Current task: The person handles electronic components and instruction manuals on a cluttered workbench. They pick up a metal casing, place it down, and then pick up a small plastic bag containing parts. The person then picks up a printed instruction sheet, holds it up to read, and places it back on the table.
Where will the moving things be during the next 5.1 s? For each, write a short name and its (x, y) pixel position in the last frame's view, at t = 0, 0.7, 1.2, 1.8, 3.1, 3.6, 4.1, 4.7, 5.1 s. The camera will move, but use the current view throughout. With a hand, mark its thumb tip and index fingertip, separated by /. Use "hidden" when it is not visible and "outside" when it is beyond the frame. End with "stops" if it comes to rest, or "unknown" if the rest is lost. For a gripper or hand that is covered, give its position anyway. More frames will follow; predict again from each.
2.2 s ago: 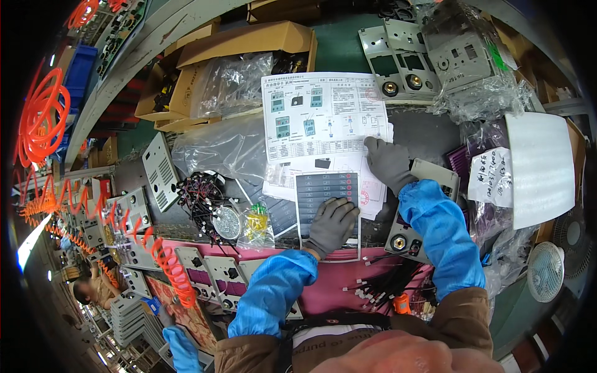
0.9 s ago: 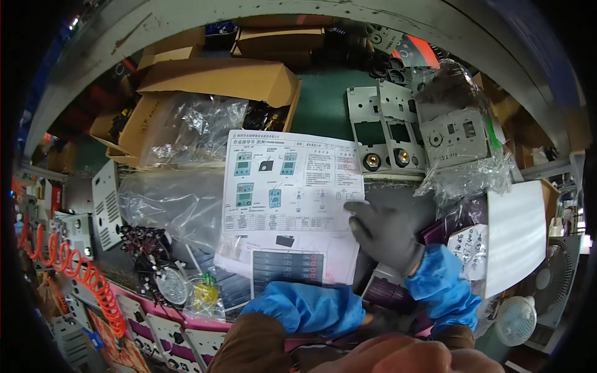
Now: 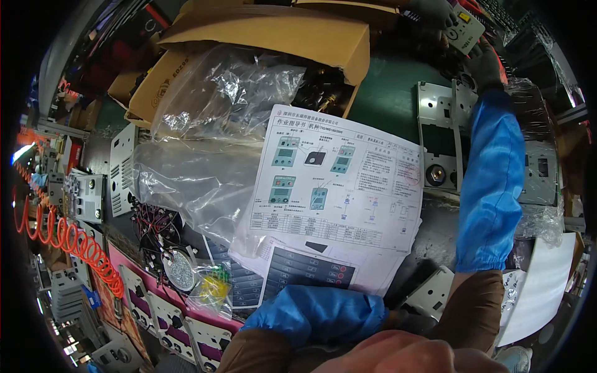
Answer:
left hand: (418, 350)/(428, 347) (424, 350)/(435, 346) (428, 344)/(441, 340) (422, 353)/(438, 350) (388, 360)/(389, 363) (390, 362)/(390, 364) (388, 364)/(390, 364) (392, 361)/(394, 360) (388, 366)/(390, 365)
right hand: (481, 41)/(471, 34) (483, 43)/(484, 33) (360, 263)/(356, 257) (367, 265)/(369, 258) (370, 260)/(379, 257) (358, 256)/(369, 256) (358, 251)/(367, 253) stops

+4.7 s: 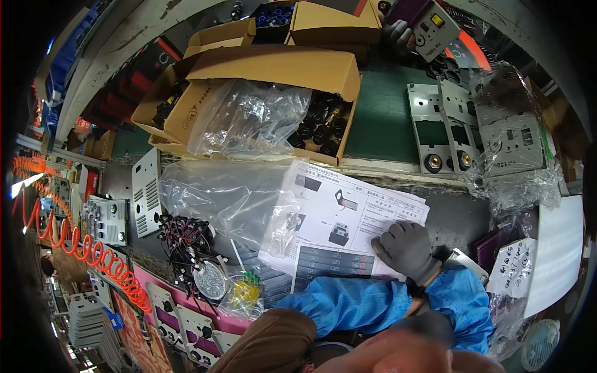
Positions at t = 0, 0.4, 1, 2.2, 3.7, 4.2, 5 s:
left hand: (420, 348)/(422, 347) (417, 353)/(419, 353) (412, 345)/(414, 345) (417, 351)/(421, 349) (221, 339)/(222, 329) (212, 303)/(200, 290) (339, 331)/(341, 324)
right hand: (376, 242)/(389, 244) (375, 242)/(386, 243) (375, 242)/(388, 244) (374, 241)/(384, 241) (344, 359)/(338, 350) (343, 363)/(337, 354) (380, 341)/(378, 336)

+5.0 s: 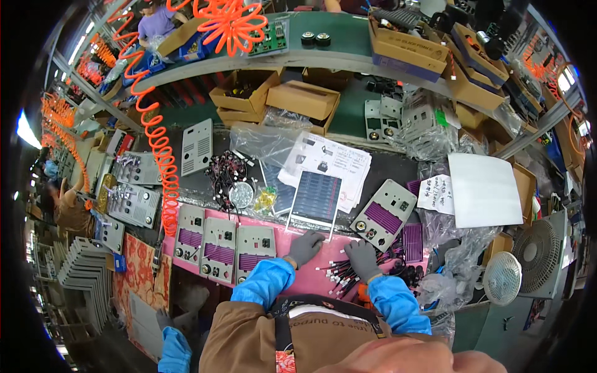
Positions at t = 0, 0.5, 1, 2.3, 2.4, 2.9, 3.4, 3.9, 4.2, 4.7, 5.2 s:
black cable with white connector: hidden (383, 261) (404, 142) hidden hidden hidden hidden hidden hidden hidden hidden
left hand: (321, 242)/(323, 238) (320, 246)/(323, 241) (321, 250)/(323, 244) (320, 252)/(323, 245) (320, 252)/(323, 245) (320, 249)/(323, 244) (319, 251)/(324, 246) (316, 250)/(320, 246) (320, 246)/(324, 244) (298, 331)/(308, 327) (260, 298)/(261, 292)
right hand: (351, 252)/(349, 248) (389, 266)/(392, 257) (402, 152)/(403, 148) (342, 324)/(343, 321) (341, 332)/(343, 329) (294, 331)/(300, 327) (308, 309)/(308, 311) (309, 297)/(310, 297) (311, 295)/(312, 294) (326, 311)/(328, 306) (298, 323)/(300, 315)

